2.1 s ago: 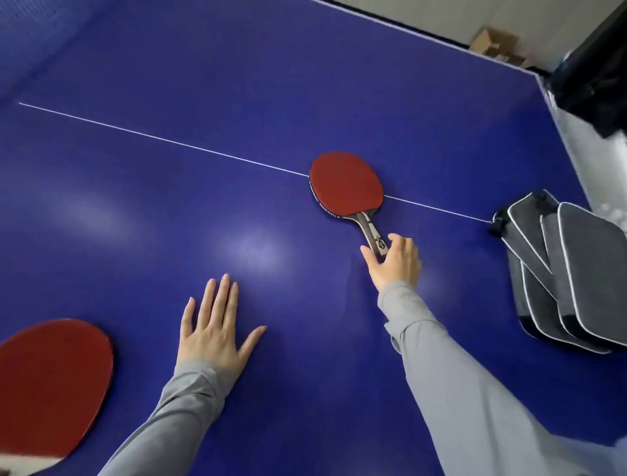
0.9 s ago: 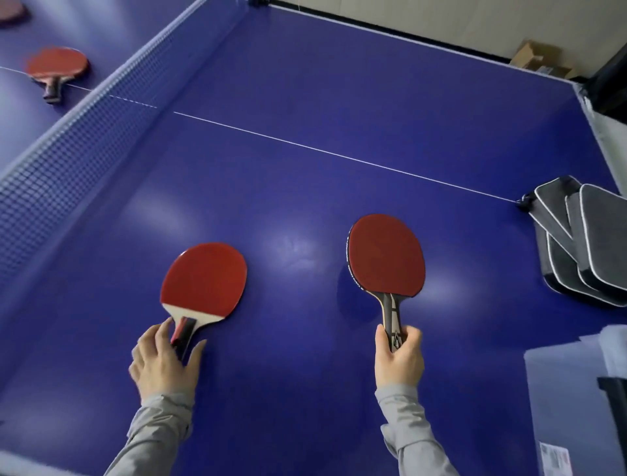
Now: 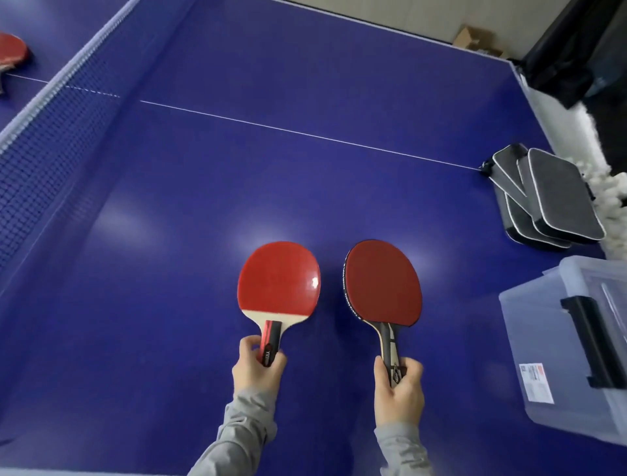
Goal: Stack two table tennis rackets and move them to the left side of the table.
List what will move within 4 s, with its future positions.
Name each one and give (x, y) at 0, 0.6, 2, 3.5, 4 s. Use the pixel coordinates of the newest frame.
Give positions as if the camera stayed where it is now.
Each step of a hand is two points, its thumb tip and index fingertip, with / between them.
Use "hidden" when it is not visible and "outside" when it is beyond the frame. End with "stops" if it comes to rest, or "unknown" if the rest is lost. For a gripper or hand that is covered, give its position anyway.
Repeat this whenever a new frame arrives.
dark red racket with gray-black handle: (383, 292) (355, 293) (311, 289) (39, 303) (44, 306)
bright red racket with red-black handle: (278, 289) (305, 298) (306, 302) (52, 310) (58, 312)
left hand: (279, 353)/(265, 344) (319, 367)/(308, 347) (308, 364)/(300, 357) (29, 378)/(28, 388) (51, 392)/(13, 378)
right hand: (378, 359)/(393, 364) (349, 358)/(366, 363) (373, 369)/(375, 356) (294, 358)/(310, 332) (288, 362)/(305, 335)

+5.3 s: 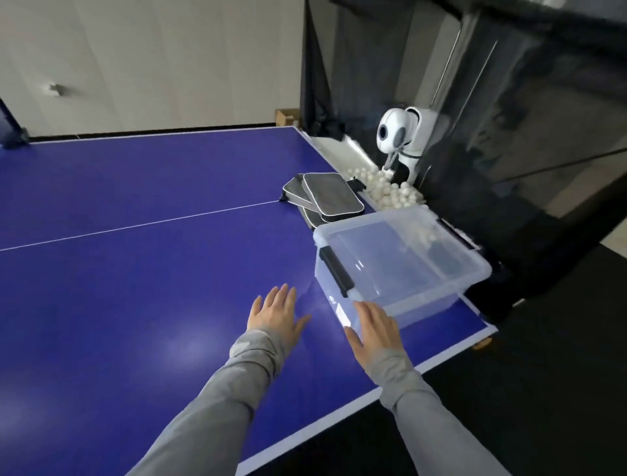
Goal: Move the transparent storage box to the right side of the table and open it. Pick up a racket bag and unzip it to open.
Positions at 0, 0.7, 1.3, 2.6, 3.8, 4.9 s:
gray racket bag with white piping: (332, 194) (332, 194) (332, 194) (330, 190) (331, 226) (98, 325)
left hand: (307, 310)/(292, 281) (358, 242)/(335, 226) (348, 233)/(321, 219) (357, 217)/(327, 227) (311, 208)/(297, 206) (82, 321)/(72, 296)
right hand: (346, 325)/(353, 301) (420, 253)/(422, 236) (387, 200)/(387, 190) (349, 186)/(354, 175) (371, 226)/(377, 199) (110, 270)/(118, 268)

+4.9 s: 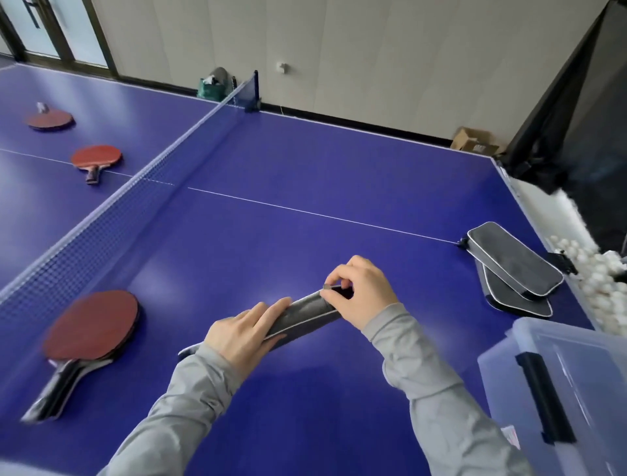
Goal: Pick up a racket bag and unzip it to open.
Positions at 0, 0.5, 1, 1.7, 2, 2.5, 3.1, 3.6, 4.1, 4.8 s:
gray racket bag with white piping: (284, 324) (270, 330) (262, 346) (268, 342) (278, 309) (277, 295) (271, 298) (289, 355) (320, 357) (311, 375)
left hand: (287, 329)/(288, 300) (260, 331)/(263, 297) (242, 319)/(236, 287) (235, 297)/(228, 284) (236, 280)/(222, 274) (233, 286)/(212, 294) (230, 297)/(209, 311) (248, 325)/(235, 317) (314, 341)/(293, 314) (305, 350)/(302, 324)
right hand: (322, 287)/(327, 287) (321, 269)/(325, 272) (367, 292)/(373, 289) (363, 321)/(362, 322) (360, 352)/(360, 352) (335, 379)/(335, 382) (285, 391)/(286, 393) (358, 359)/(349, 355) (327, 374)/(333, 365) (329, 378)/(323, 368)

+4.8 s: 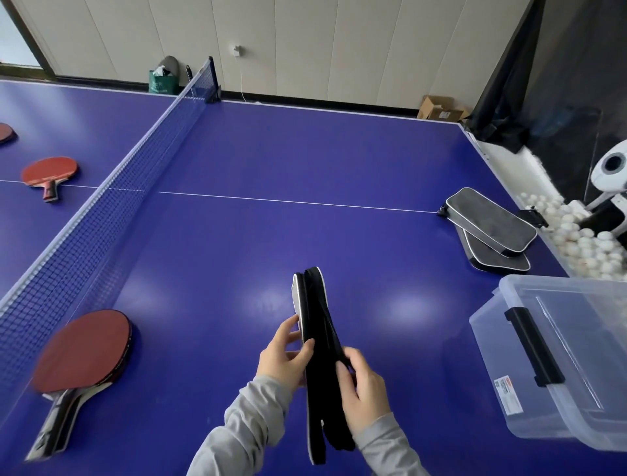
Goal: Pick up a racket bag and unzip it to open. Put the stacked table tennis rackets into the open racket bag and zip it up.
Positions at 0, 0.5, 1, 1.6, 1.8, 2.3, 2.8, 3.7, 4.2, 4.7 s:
dark red racket with gray-black handle: (79, 361) (79, 361) (79, 361) (79, 361) (79, 361) (79, 361) (85, 359) (171, 328) (315, 342) (345, 356)
bright red racket with red-black handle: (82, 369) (82, 369) (82, 369) (82, 369) (82, 369) (82, 369) (88, 364) (174, 336) (315, 349) (346, 361)
gray racket bag with white piping: (321, 363) (306, 378) stops
left hand: (311, 340)/(304, 316) (224, 371)/(220, 335) (229, 378)/(224, 341) (289, 401)/(270, 359) (284, 400)/(270, 358) (125, 410)/(85, 387) (80, 418)/(55, 420) (169, 387)/(157, 391) (317, 402)/(303, 399) (353, 414)/(337, 411)
right hand: (338, 363)/(331, 355) (407, 386)/(402, 379) (401, 396)/(402, 389) (350, 426)/(353, 384) (348, 400)/(353, 364) (349, 377)/(369, 369) (356, 392)/(372, 361) (364, 395)/(380, 365) (387, 399)/(397, 367) (388, 404)/(394, 372)

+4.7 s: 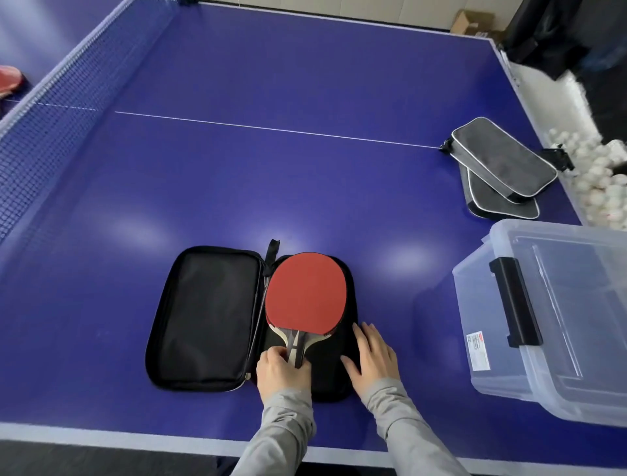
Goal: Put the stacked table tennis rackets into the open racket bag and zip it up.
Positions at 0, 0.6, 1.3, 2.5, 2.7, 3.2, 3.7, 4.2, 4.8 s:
gray racket bag with white piping: (255, 322) (255, 322) (260, 322) (299, 313) (310, 316) (311, 325) (321, 325) (315, 300) (284, 257)
left hand: (303, 359)/(287, 355) (319, 355)/(295, 350) (160, 346)/(145, 347) (320, 365)/(310, 341) (267, 327)/(249, 313) (287, 308)/(269, 303) (301, 312)/(284, 295) (295, 293)/(265, 286) (273, 259)/(237, 272)
right hand: (343, 352)/(356, 319) (345, 357)/(356, 323) (349, 362)/(363, 331) (331, 318)/(342, 309) (348, 316)/(357, 307) (355, 332)/(359, 315) (365, 331)/(360, 307) (379, 321)/(389, 302) (308, 334)/(322, 336)

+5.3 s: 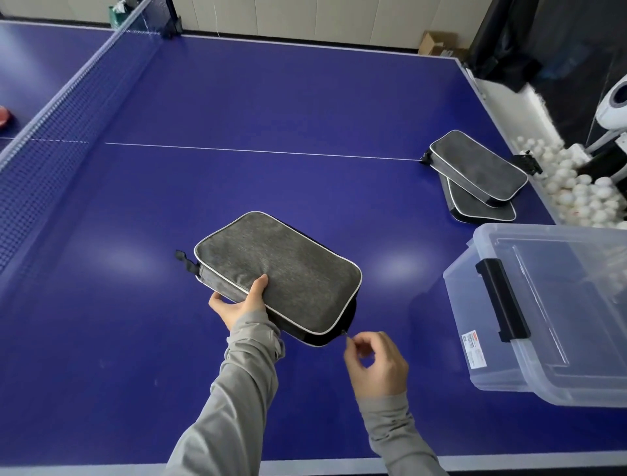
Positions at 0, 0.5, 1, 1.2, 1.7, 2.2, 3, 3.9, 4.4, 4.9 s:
gray racket bag with white piping: (278, 273) (291, 274) (293, 284) (307, 303) (309, 328) (293, 337) (299, 348) (103, 337) (34, 351) (37, 355)
left hand: (262, 273)/(227, 286) (266, 270)/(232, 270) (265, 282)/(236, 264) (274, 296)/(249, 269) (287, 328)/(267, 280) (291, 332)/(285, 275) (300, 339)/(309, 289) (70, 328)/(55, 307) (3, 337)/(3, 318) (6, 344)/(6, 334)
right hand: (351, 340)/(356, 346) (379, 306)/(386, 307) (367, 283)/(375, 284) (363, 276)/(369, 276) (372, 266)/(374, 261) (370, 257)/(369, 252) (352, 263)/(348, 259) (305, 321)/(310, 299) (272, 344)/(285, 315) (249, 357)/(267, 324)

